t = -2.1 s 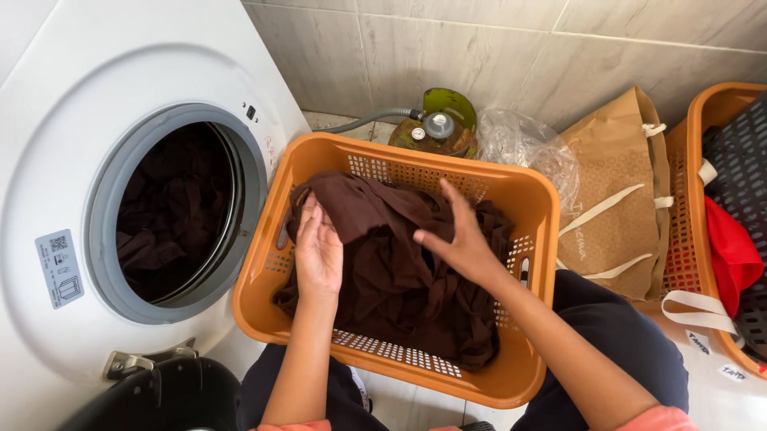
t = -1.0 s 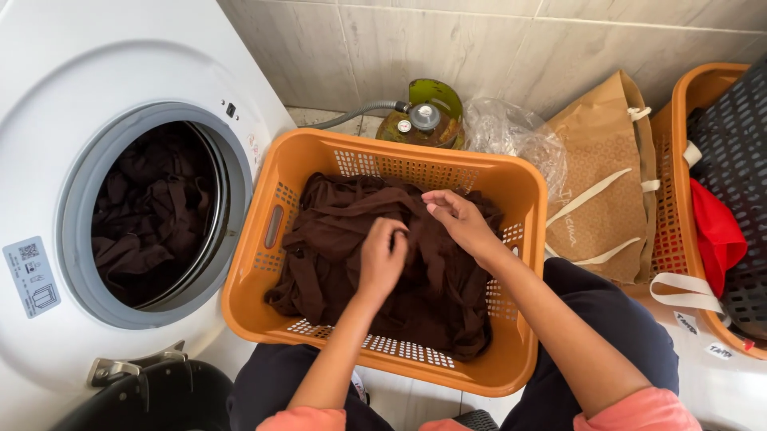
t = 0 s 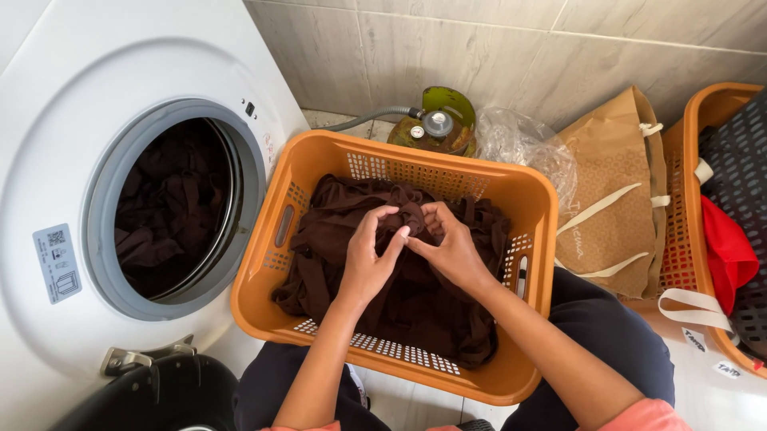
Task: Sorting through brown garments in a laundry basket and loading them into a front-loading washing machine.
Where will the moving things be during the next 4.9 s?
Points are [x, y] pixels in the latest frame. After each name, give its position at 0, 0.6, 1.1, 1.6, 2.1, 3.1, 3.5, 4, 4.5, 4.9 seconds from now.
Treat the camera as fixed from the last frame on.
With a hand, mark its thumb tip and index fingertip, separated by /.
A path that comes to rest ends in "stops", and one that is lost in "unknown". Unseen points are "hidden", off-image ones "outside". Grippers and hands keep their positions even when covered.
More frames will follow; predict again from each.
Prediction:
left hand: [405, 232]/[397, 210] [383, 222]/[389, 228] [405, 231]/[403, 219] [398, 229]/[390, 239] [418, 244]/[402, 241] [401, 237]/[389, 259] [383, 222]/[379, 236] [387, 221]/[379, 236] [404, 231]/[391, 240] [371, 212]/[371, 218]
right hand: [404, 242]/[417, 219] [400, 256]/[399, 230] [409, 241]/[420, 222] [410, 243]/[410, 223] [425, 233]/[427, 241] [407, 241]/[409, 238] [414, 237]/[413, 231] [400, 246]/[416, 242] [413, 260]/[425, 251] [434, 230]/[433, 240]

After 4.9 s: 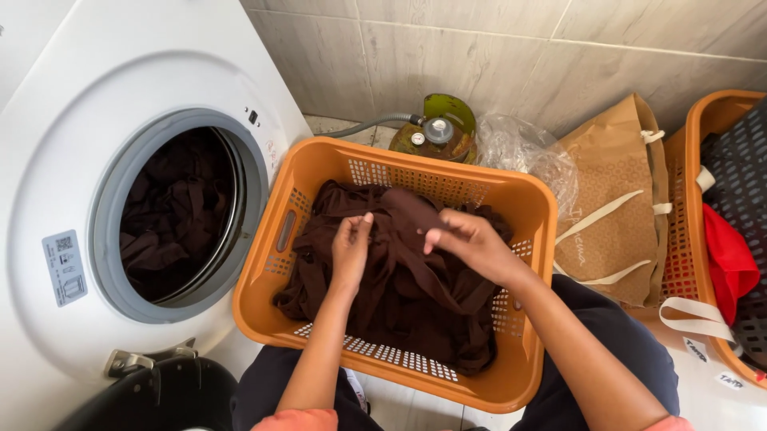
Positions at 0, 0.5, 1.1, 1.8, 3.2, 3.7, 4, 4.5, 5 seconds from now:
brown apron with straps: [395, 251] [413, 276] hidden hidden [363, 286] [287, 302] stops
brown apron with straps: hidden hidden hidden hidden hidden hidden [182, 203] [176, 204] [320, 274]
left hand: [370, 217]/[370, 223] [422, 291]/[397, 242] [302, 229]/[304, 202] [213, 158]/[206, 124] [339, 296]/[333, 268] [233, 214]/[209, 206] [168, 205]/[137, 218] [148, 202]/[158, 221] [452, 359]/[437, 359]
right hand: [431, 235]/[430, 245] [568, 148]/[544, 146] [438, 276]/[418, 222] [551, 313]/[539, 253] [456, 329]/[435, 269] [452, 309]/[436, 279] [436, 305]/[418, 276] [414, 296]/[395, 268] [332, 241]/[327, 225]

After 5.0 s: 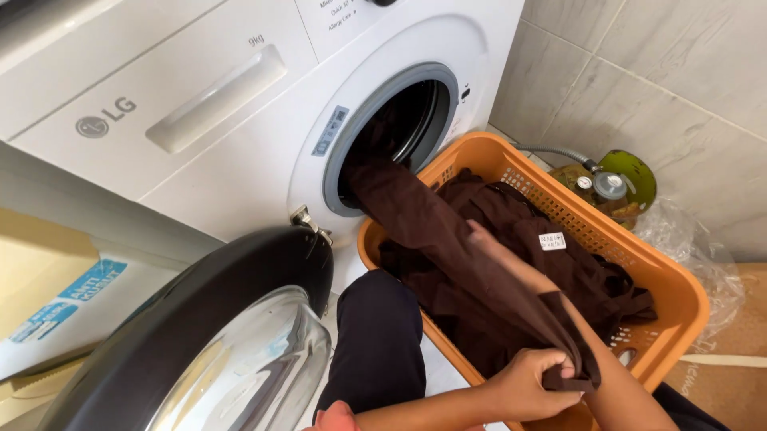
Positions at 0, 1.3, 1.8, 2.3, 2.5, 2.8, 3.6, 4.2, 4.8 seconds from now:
brown apron with straps: [461, 257] [578, 274] [557, 321] [555, 318] [540, 312] [533, 306] [543, 303] stops
left hand: [573, 395]/[559, 385] [655, 246]/[638, 229] [555, 324]/[531, 278] [572, 289]/[564, 263] [553, 270]/[544, 248] [536, 245]/[526, 227] [555, 263]/[549, 235] [563, 265]/[561, 245] [557, 263]/[554, 247]
right hand: [473, 238]/[470, 223] [592, 315]/[602, 287] [714, 292]/[648, 258] [634, 257]/[586, 233] [579, 251]/[567, 240] [550, 266]/[565, 246] [565, 261]/[562, 241] [570, 263]/[579, 246] [576, 266]/[578, 251]

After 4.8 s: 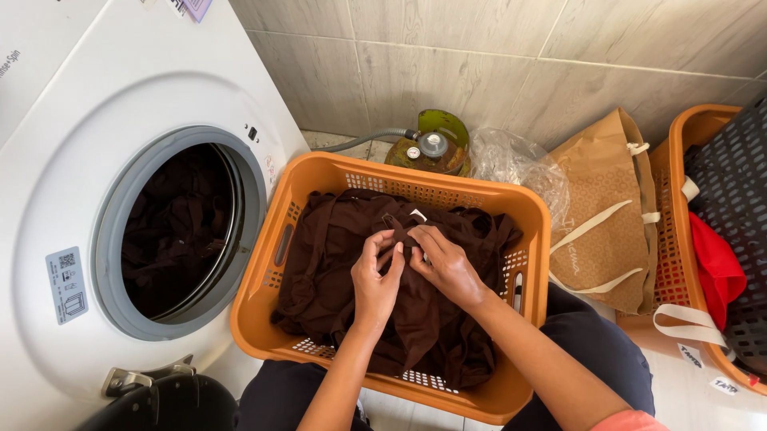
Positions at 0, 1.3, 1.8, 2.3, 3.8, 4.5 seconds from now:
brown apron with straps: [413, 293] [412, 269] [412, 286] [409, 288] stops
left hand: [402, 247]/[393, 234] [446, 284]/[450, 257] [410, 249]/[388, 231] [393, 249]/[397, 244] [387, 240]/[376, 230] [398, 246]/[387, 234]
right hand: [415, 243]/[407, 231] [439, 228]/[434, 214] [417, 243]/[410, 230] [406, 251]/[398, 242] [395, 248]/[390, 232] [404, 261]/[403, 236]

